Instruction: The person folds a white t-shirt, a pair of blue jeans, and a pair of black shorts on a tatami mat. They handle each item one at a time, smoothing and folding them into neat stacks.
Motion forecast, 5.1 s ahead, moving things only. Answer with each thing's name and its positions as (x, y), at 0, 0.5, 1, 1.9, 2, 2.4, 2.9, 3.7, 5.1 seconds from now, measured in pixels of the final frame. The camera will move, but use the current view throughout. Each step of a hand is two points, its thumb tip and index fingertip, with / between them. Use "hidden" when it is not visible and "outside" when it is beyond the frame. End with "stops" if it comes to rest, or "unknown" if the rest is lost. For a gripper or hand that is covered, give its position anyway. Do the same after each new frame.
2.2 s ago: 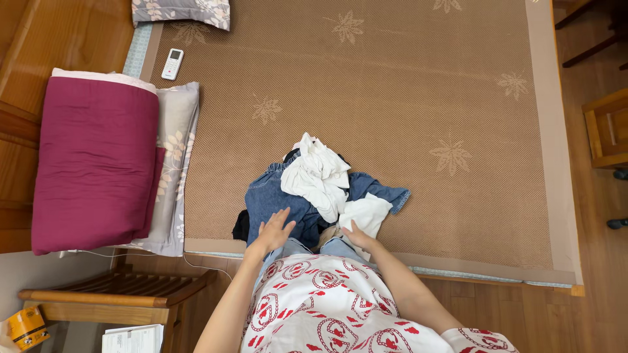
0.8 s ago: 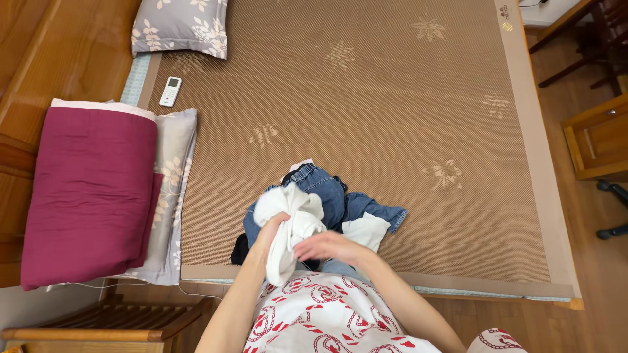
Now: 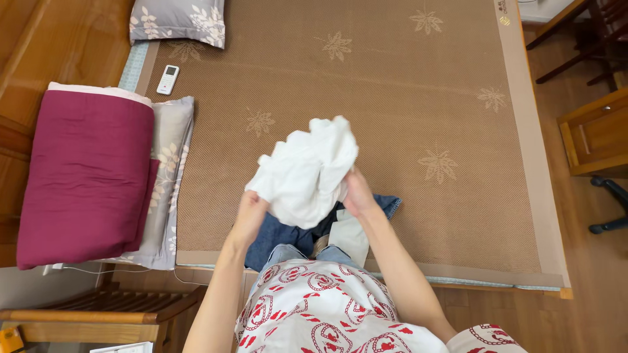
white t-shirt: (306, 175) (311, 182) (287, 180) (331, 158) (337, 151) (332, 161) (281, 186) (314, 173) (298, 182)
left hand: (274, 193)/(277, 178) (253, 206)/(252, 194) (282, 179)/(289, 172) (283, 206)/(281, 194) (273, 201)/(272, 186) (262, 187)/(256, 176) (261, 143)/(274, 142) (267, 158)/(209, 126) (223, 169)/(212, 161)
right hand: (341, 161)/(330, 151) (363, 155)/(355, 137) (330, 181)/(340, 133) (397, 133)/(392, 127) (410, 130)/(405, 126) (423, 129)/(414, 126) (341, 183)/(332, 150) (355, 157)/(337, 152) (399, 177)/(401, 156)

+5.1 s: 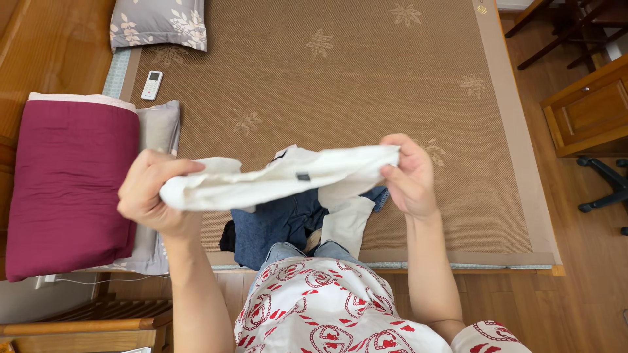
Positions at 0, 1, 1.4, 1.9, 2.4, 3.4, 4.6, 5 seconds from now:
white t-shirt: (285, 179) (307, 180) (311, 157) (317, 141) (308, 166) (273, 156) (308, 197) (276, 178)
left hand: (206, 171)/(195, 164) (298, 150)/(297, 114) (299, 141)/(298, 125) (326, 153)/(307, 100) (319, 144)/(315, 126) (246, 123)/(240, 103) (334, 185)/(343, 168) (253, 106)/(255, 101)
right hand: (385, 169)/(386, 148) (334, 129)/(324, 126) (346, 98)/(339, 90) (332, 115)/(321, 105) (322, 133)/(311, 132) (314, 144)/(310, 136) (308, 185)/(293, 173) (320, 215)/(302, 189)

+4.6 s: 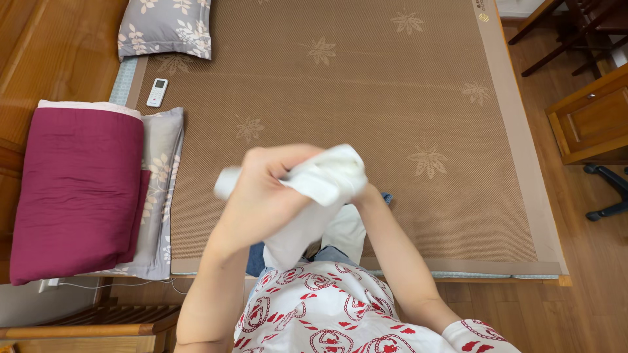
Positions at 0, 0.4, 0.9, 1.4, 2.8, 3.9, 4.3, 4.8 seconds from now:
white t-shirt: (309, 196) (278, 178) (302, 193) (298, 176) (306, 167) (295, 192) (309, 187) (315, 193)
left hand: (333, 182)/(341, 165) (256, 106)/(258, 102) (274, 198)/(291, 149) (293, 166)/(289, 156) (282, 175)/(273, 146) (281, 149)/(268, 138) (280, 179)/(265, 155) (277, 165)/(268, 163)
right hand: (309, 186)/(295, 173) (321, 215)/(303, 190) (333, 169)/(315, 155) (336, 143)/(343, 98) (309, 131)/(293, 140) (290, 193)/(293, 145) (320, 139)/(304, 143) (325, 159)/(301, 163)

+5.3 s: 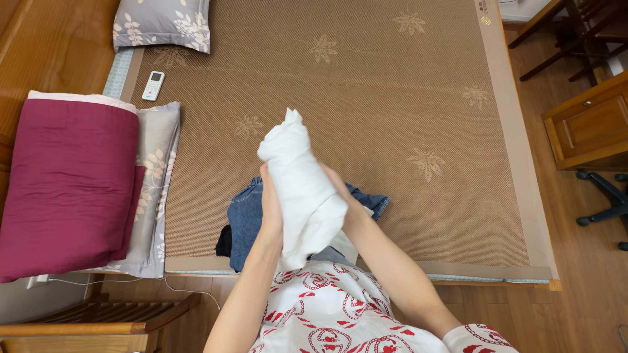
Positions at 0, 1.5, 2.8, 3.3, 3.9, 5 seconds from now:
white t-shirt: (301, 191) (321, 181) (305, 188) (277, 167) (364, 200) (364, 200)
blue jeans: (249, 218) (249, 218) (249, 218) (229, 155) (230, 127) (221, 145)
left hand: (266, 163)/(276, 157) (316, 200)/(321, 197) (266, 242)/(249, 237) (252, 233)/(227, 233) (283, 214)/(287, 204) (198, 115)/(208, 97)
right hand: (310, 160)/(295, 159) (331, 208)/(346, 190) (327, 222)/(332, 214) (322, 224)/(322, 220) (314, 202)/(313, 212) (284, 188)/(274, 186)

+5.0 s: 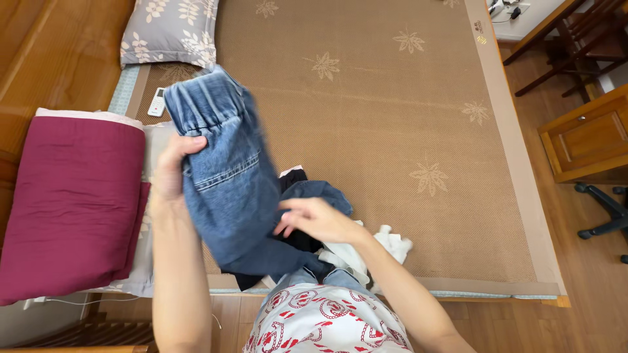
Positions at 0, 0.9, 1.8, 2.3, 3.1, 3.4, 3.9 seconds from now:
blue jeans: (228, 181) (212, 172) (264, 228) (245, 248) (281, 212) (303, 150) (322, 149)
left hand: (201, 144)/(212, 123) (158, 154)/(179, 70) (200, 192)/(165, 188) (180, 195)/(147, 187) (247, 162)/(260, 137) (256, 213)/(239, 186) (280, 222)/(282, 208)
right hand: (289, 214)/(278, 211) (274, 113)/(253, 106) (348, 221)/(326, 188) (327, 275)/(298, 233) (309, 189)/(301, 176) (352, 100)/(346, 90) (392, 76)/(393, 62)

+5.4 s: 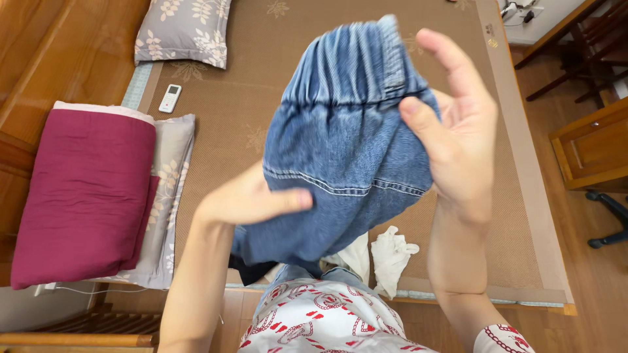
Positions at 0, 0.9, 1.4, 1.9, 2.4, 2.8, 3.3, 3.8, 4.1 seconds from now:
blue jeans: (334, 162) (314, 209) (329, 183) (337, 192) (339, 202) (311, 203) (305, 215) (335, 186) (331, 179)
left hand: (311, 207)/(325, 154) (314, 204)/(324, 181) (265, 196)/(272, 134) (338, 230)/(345, 197) (297, 224)/(323, 185) (291, 213)/(306, 178) (309, 193)/(307, 153) (304, 197)/(289, 170) (295, 190)/(301, 184)
right hand: (403, 104)/(424, 38) (336, 210)/(302, 130) (381, 171)/(338, 111) (372, 157)/(347, 138) (354, 163)/(333, 161) (336, 171)/(339, 114) (343, 196)/(322, 173) (374, 188)/(362, 181) (372, 214)/(358, 190)

